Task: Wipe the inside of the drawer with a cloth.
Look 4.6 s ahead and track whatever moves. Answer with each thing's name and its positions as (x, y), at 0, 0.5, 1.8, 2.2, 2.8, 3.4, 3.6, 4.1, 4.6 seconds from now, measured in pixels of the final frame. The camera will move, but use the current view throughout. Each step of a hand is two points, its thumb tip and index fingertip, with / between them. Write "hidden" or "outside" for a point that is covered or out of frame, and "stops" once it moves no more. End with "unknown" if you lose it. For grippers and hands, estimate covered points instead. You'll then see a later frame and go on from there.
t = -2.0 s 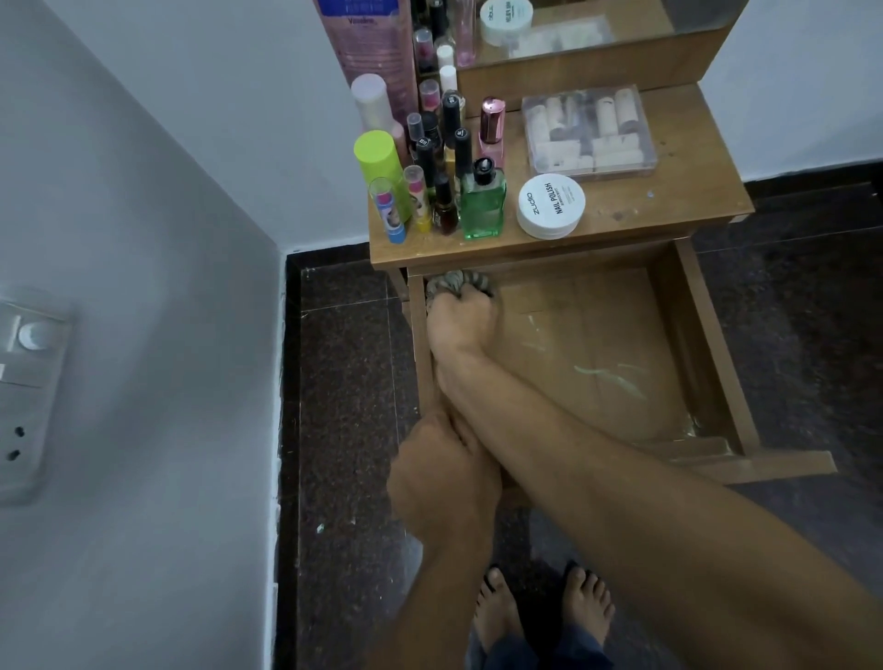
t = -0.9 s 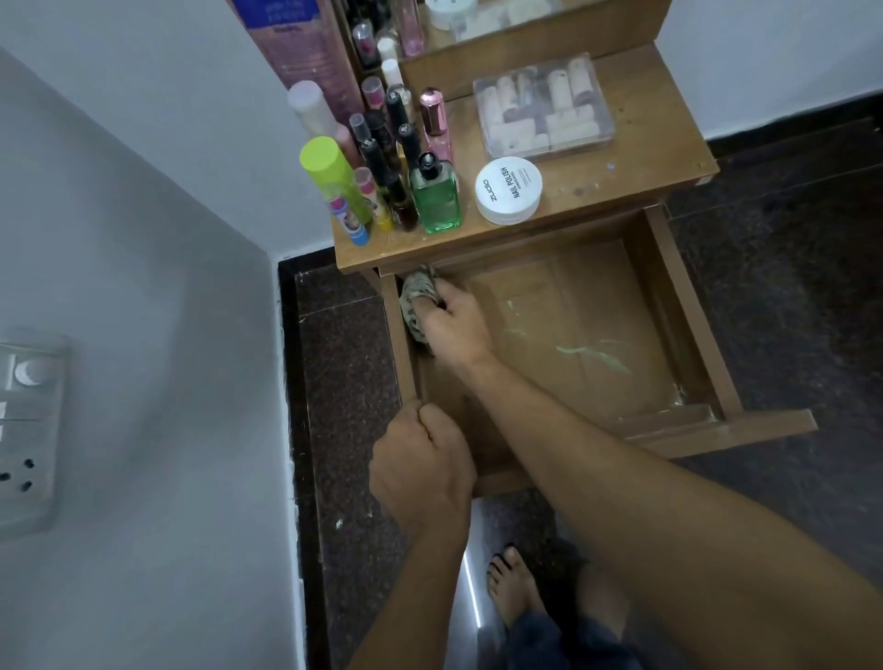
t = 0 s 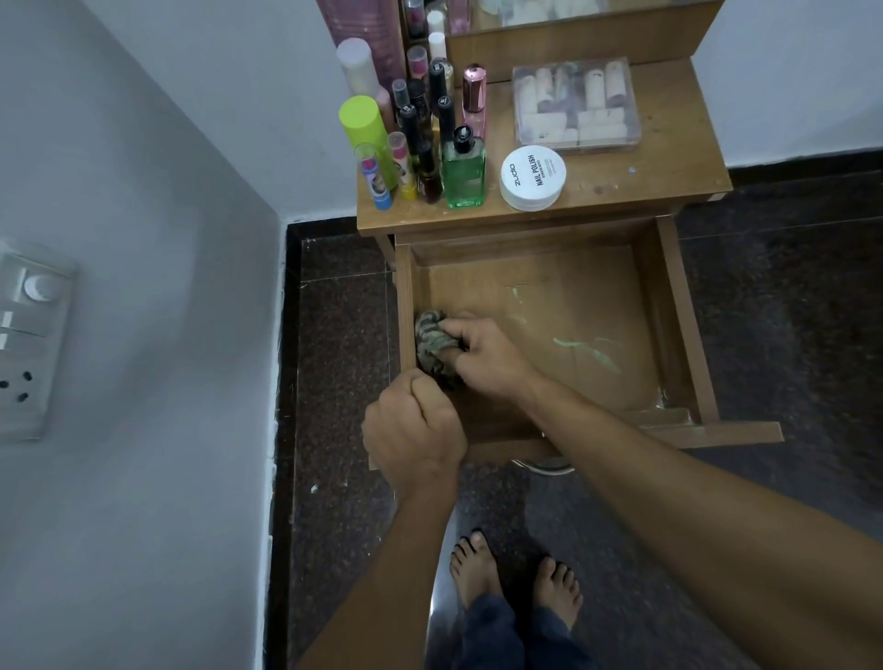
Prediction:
green checkered cloth: (436, 345) (467, 395) (590, 394) (646, 391) (650, 305) (613, 330) (606, 329) (526, 322) (449, 332)
right hand: (438, 352)/(426, 352) (465, 404)/(436, 411) (599, 388)/(576, 407) (640, 373)/(634, 381) (664, 334)/(651, 318) (604, 366)/(620, 349) (604, 360)/(616, 356) (522, 348)/(529, 344) (454, 351)/(457, 351)

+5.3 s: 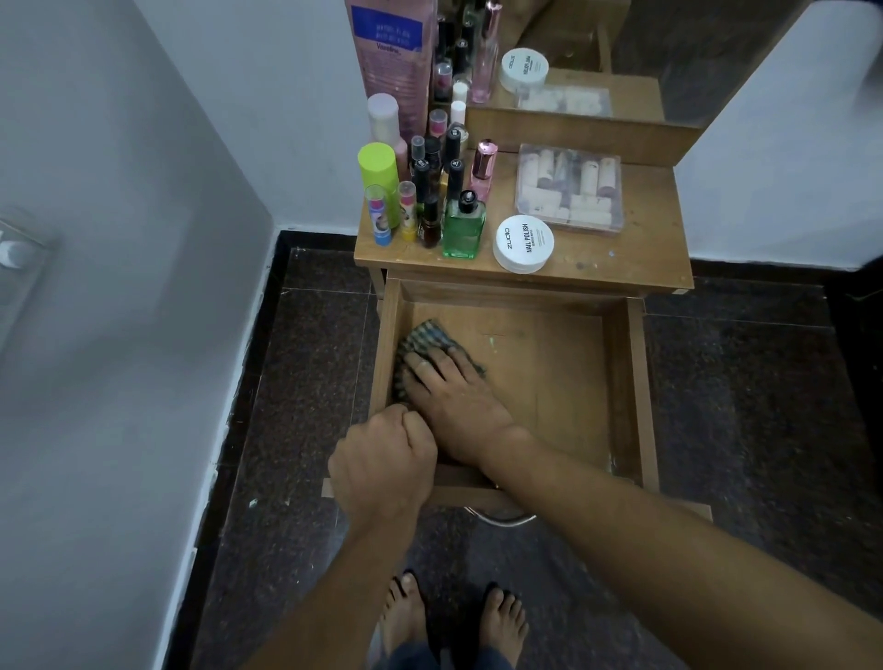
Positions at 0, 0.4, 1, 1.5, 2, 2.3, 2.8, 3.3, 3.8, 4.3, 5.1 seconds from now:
green checkered cloth: (430, 352) (455, 341) (544, 339) (572, 369) (527, 338) (510, 336) (443, 322) (420, 325) (417, 359) (415, 402) (437, 435)
left hand: (400, 416)/(407, 449) (398, 420)/(408, 450) (378, 413)/(363, 397) (376, 395)/(379, 410) (378, 411)/(380, 427) (379, 411)/(379, 425) (383, 412)/(380, 424) (383, 414)/(380, 424) (381, 410)/(377, 421) (384, 409)/(378, 414) (386, 407)/(376, 413)
right hand: (421, 407)/(407, 370) (443, 380)/(429, 335) (520, 366)/(529, 321) (529, 388)/(574, 353) (485, 347)/(530, 317) (463, 345)/(512, 311) (406, 361)/(417, 310) (414, 355)/(412, 326) (423, 386)/(405, 344) (429, 413)/(399, 390) (418, 452)/(399, 437)

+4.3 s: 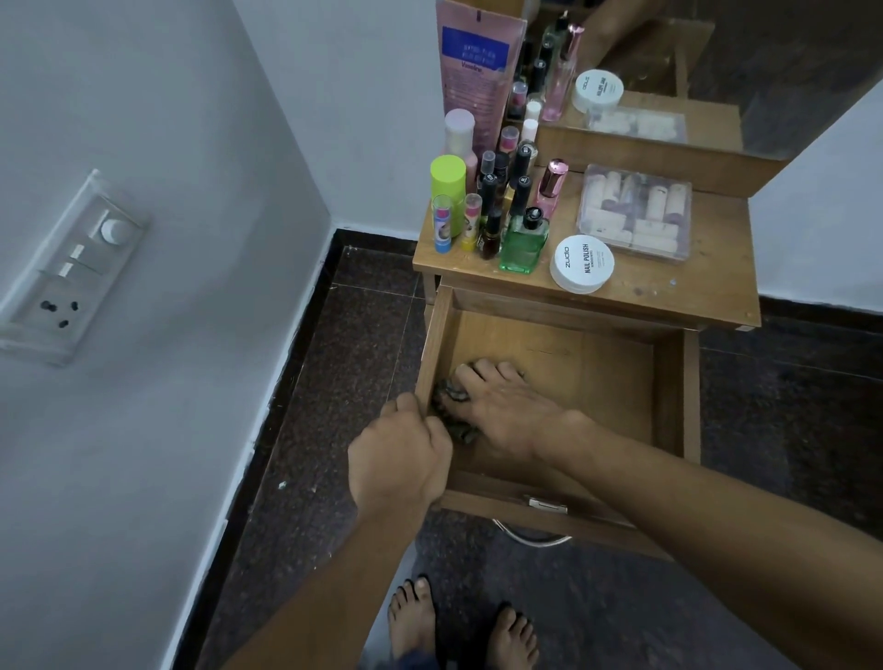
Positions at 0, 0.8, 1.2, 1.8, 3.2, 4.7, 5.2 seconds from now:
green checkered cloth: (454, 409) (472, 445) (482, 464) (566, 482) (662, 338) (630, 350) (514, 340)
left hand: (425, 412)/(417, 416) (427, 411)/(416, 415) (425, 414)/(414, 416) (427, 412)/(415, 416) (427, 422)/(420, 426) (434, 426)/(421, 426) (440, 425)/(423, 425)
right hand: (467, 422)/(439, 395) (452, 458)/(434, 441) (481, 459)/(488, 473) (587, 467)/(557, 491) (665, 405)/(631, 377) (594, 351)/(652, 347) (486, 361)/(525, 316)

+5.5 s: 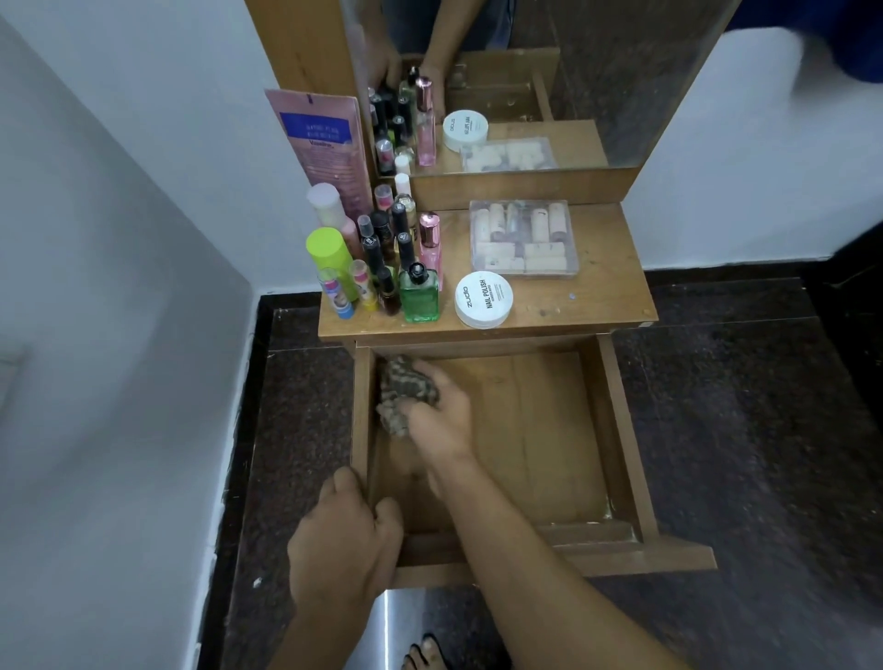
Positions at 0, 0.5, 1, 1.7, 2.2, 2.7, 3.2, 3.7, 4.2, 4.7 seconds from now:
green checkered cloth: (404, 394) (496, 395) (371, 376) (343, 418) (342, 527) (362, 560) (483, 524) (661, 508) (646, 513) (620, 490)
left hand: (382, 493)/(365, 501) (381, 495)/(365, 498) (360, 501)/(365, 508) (269, 500)/(285, 478) (203, 530)/(303, 507) (234, 529)/(319, 506) (238, 530)/(326, 517) (286, 490)/(334, 514) (337, 475)/(334, 512) (343, 475)/(345, 520)
right hand: (398, 408)/(408, 363) (505, 398)/(535, 386) (362, 387)/(379, 341) (360, 461)/(320, 411) (342, 574)/(313, 539) (359, 590)/(337, 576) (553, 581)/(479, 553) (721, 582)/(654, 531) (689, 539)/(634, 529) (665, 518)/(619, 507)

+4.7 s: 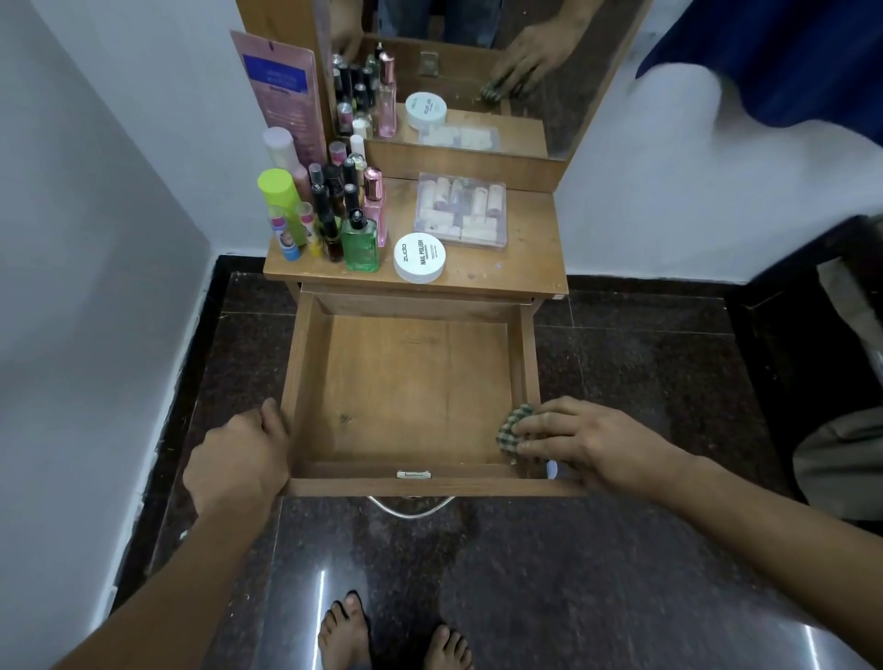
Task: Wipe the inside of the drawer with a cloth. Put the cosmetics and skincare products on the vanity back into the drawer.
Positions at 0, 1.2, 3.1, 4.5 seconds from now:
green checkered cloth: (519, 432) (464, 307) (520, 194) (534, 208)
left hand: (272, 395)/(270, 441) (268, 397)/(269, 426) (287, 401)/(266, 428) (357, 344)/(367, 360)
right hand: (552, 458)/(515, 446) (431, 334)/(445, 308) (527, 215)/(537, 188) (402, 266)/(422, 242)

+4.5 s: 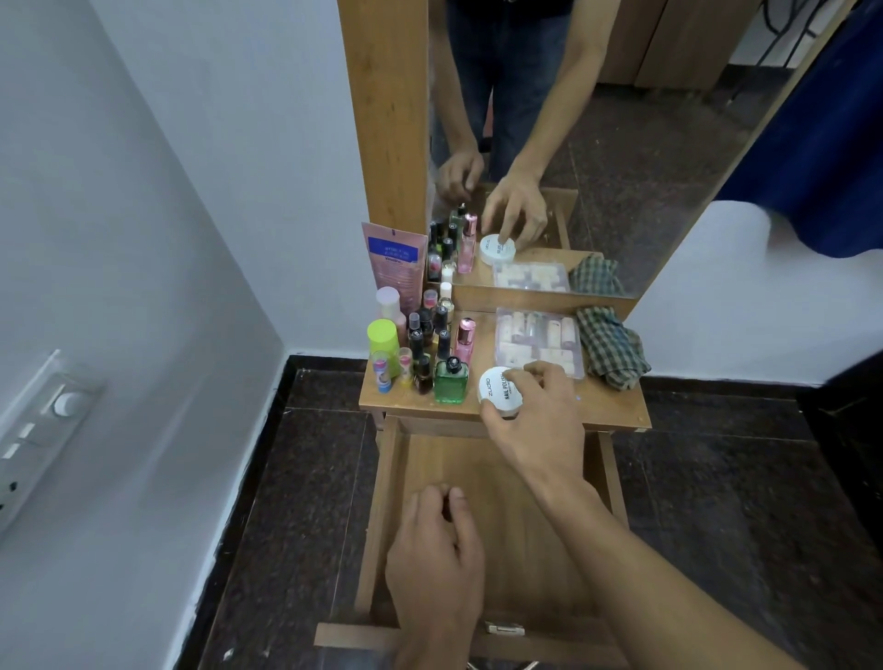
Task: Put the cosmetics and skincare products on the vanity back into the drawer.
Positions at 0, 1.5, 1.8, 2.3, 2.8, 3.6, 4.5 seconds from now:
round white jar: (501, 391) (480, 458) (488, 457) stops
clear plastic box of white items: (538, 343) (538, 343) (538, 343) (537, 342) (541, 396) (547, 522) (547, 500)
left hand: (455, 491)/(462, 506) (459, 464)/(474, 474) (498, 443)/(504, 425) (527, 385)/(496, 353) (518, 422)/(489, 404) (512, 533)/(505, 520) (518, 523)/(509, 517)
right hand: (489, 403)/(506, 378) (464, 472)/(485, 448) (560, 406)/(570, 388) (565, 362)/(565, 372) (565, 408)/(584, 404) (567, 546)/(590, 532) (560, 539)/(565, 517)

